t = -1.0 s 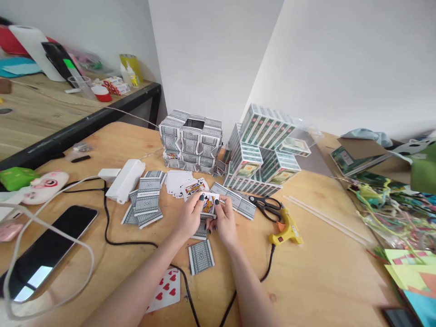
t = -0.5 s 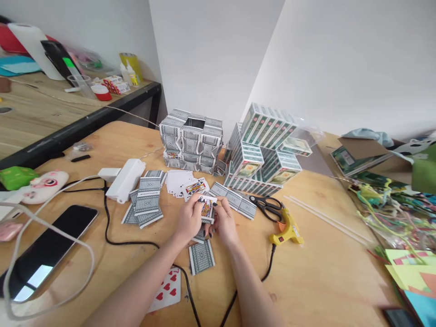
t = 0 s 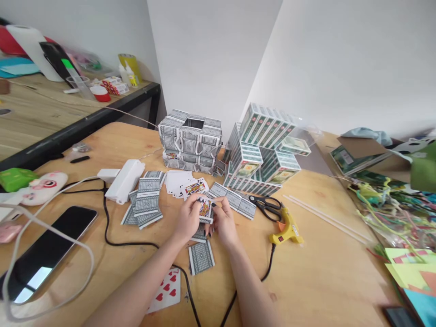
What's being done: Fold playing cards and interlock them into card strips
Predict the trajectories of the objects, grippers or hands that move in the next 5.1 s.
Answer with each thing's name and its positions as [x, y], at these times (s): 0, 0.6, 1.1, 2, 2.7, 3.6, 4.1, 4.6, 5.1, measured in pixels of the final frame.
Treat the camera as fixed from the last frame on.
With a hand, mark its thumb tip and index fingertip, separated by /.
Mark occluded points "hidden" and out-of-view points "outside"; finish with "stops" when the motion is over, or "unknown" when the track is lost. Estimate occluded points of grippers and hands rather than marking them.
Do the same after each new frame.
face playing card with gray patterned back: [206, 209] [205, 210] [205, 212] [207, 209] [207, 209] [208, 208] [209, 201] stops
left hand: [198, 204]/[206, 202] [199, 204]/[204, 206] [206, 207]/[205, 213] [205, 203]/[208, 203] [207, 206]/[208, 210] [204, 204]/[209, 201] [208, 204]/[207, 204] [209, 205]/[207, 207] [207, 210]/[214, 201]
right hand: [214, 207]/[213, 204] [212, 208]/[213, 207] [207, 207]/[202, 213] [208, 205]/[202, 216] [209, 213]/[207, 222] [215, 204]/[211, 206] [219, 206]/[214, 204] [215, 208]/[212, 201] [223, 204]/[218, 203]

